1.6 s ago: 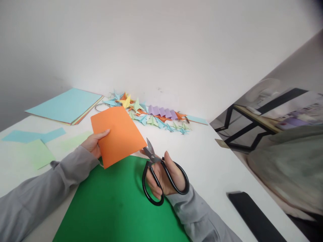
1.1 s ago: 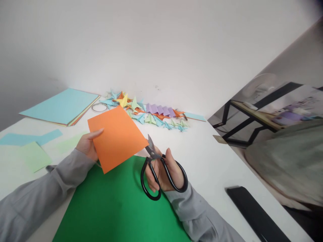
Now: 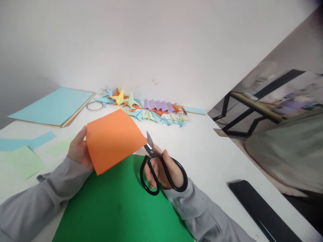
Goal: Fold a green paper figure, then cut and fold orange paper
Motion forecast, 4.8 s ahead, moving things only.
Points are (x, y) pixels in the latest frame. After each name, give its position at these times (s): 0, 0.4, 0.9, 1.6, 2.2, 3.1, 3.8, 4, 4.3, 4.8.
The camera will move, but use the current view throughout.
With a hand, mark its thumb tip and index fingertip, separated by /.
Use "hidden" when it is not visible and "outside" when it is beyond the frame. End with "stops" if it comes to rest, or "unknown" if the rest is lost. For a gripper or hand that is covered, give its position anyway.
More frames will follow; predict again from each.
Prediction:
orange paper sheet: (115, 140) (114, 139) (114, 140) (115, 138) (114, 139) (109, 136) (109, 130) (109, 131) (108, 130) (104, 128)
left hand: (92, 128)/(105, 126) (111, 141)/(109, 127) (110, 141)/(108, 124) (109, 141)/(109, 128) (110, 140)/(109, 127) (109, 138)/(109, 127) (108, 136)/(108, 125) (108, 136)/(108, 125) (108, 135)/(108, 124) (105, 134)/(106, 122)
right hand: (162, 146)/(142, 138) (160, 145)/(141, 140) (163, 145)/(136, 150) (165, 146)/(136, 163) (166, 150)/(140, 174) (161, 144)/(135, 152) (171, 143)/(133, 148) (173, 144)/(133, 149) (173, 144)/(133, 147) (171, 144)/(133, 144)

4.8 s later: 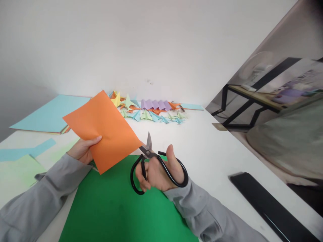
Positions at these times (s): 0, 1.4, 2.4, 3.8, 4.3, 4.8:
orange paper sheet: (102, 131) (102, 132) (104, 135) (102, 135) (107, 141) (105, 138)
left hand: (103, 137)/(104, 126) (103, 138)/(104, 127) (105, 140)/(105, 130) (104, 140)/(106, 130) (107, 143)/(108, 134) (106, 140)/(106, 132)
right hand: (168, 142)/(131, 145) (164, 141)/(130, 147) (163, 142)/(133, 143) (164, 142)/(129, 153) (158, 145)/(129, 166) (162, 143)/(129, 161)

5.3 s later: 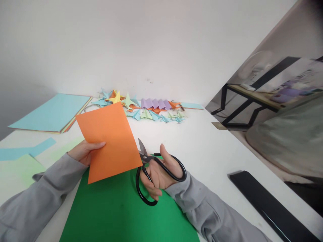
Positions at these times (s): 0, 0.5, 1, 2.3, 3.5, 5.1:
black-handled scissors: (155, 168) (154, 167) (154, 165) (155, 162) (159, 159) hidden
orange paper sheet: (108, 143) (109, 143) (106, 140) (111, 144) (117, 157) (120, 164)
left hand: (108, 143)/(110, 135) (108, 144)/(110, 134) (107, 144)/(109, 134) (109, 147)/(112, 138) (104, 142)/(112, 142) (113, 146)/(115, 140)
right hand: (160, 144)/(147, 179) (161, 143)/(138, 174) (162, 142)/(142, 173) (164, 141)/(133, 145) (164, 141)/(134, 146) unknown

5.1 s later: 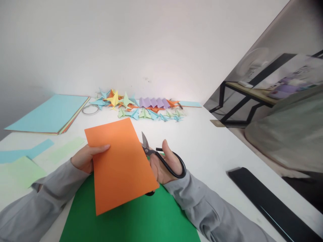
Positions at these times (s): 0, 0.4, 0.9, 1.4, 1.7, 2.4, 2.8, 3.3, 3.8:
orange paper sheet: (120, 163) (118, 163) (122, 167) (124, 172) (122, 170) (124, 183) (125, 180) (127, 184) (126, 183)
left hand: (113, 146)/(115, 140) (112, 146)/(114, 140) (115, 148)/(117, 143) (117, 151)/(120, 146) (116, 150)/(119, 145) (111, 147)/(118, 148) (114, 147)/(119, 146) stops

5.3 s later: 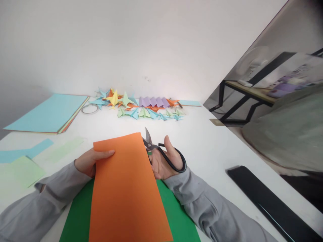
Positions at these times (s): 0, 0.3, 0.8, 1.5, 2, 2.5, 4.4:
black-handled scissors: (161, 152) (161, 151) (164, 145) (172, 137) (175, 138) stops
orange paper sheet: (126, 188) (127, 188) (123, 179) (127, 174) (127, 167) (130, 164) (133, 160)
left hand: (117, 151)/(122, 149) (118, 151)/(122, 148) (115, 149)/(120, 145) (116, 156)/(119, 147) (115, 148)/(118, 142) (113, 147)/(107, 143) (71, 129)/(60, 129)
right hand: (164, 136)/(136, 145) (165, 135)/(134, 141) (171, 129)/(150, 130) (171, 138)/(175, 132) (145, 149)/(145, 154) (148, 145)/(149, 149) (149, 145)/(149, 147)

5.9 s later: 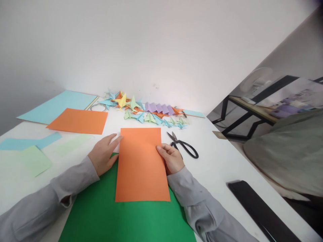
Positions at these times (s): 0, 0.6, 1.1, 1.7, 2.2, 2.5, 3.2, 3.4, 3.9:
orange paper sheet: (142, 163) (142, 163) (142, 169) (130, 136) (137, 143) (134, 145) (141, 146) (141, 152) (138, 164)
left hand: (118, 152)/(123, 138) (122, 156)/(128, 137) (129, 173)/(135, 158) (123, 150)/(121, 135) (123, 150)/(125, 136) (127, 159)/(129, 148) (124, 148)/(118, 159) (126, 151)/(112, 160) (125, 150)/(121, 157)
right hand: (157, 146)/(155, 148) (157, 146)/(155, 147) (155, 148)/(153, 149) (172, 139)/(159, 133) (148, 159)/(146, 151) (147, 163)/(143, 153) (152, 163)/(151, 147) (150, 157)/(152, 156) (151, 155)/(154, 144)

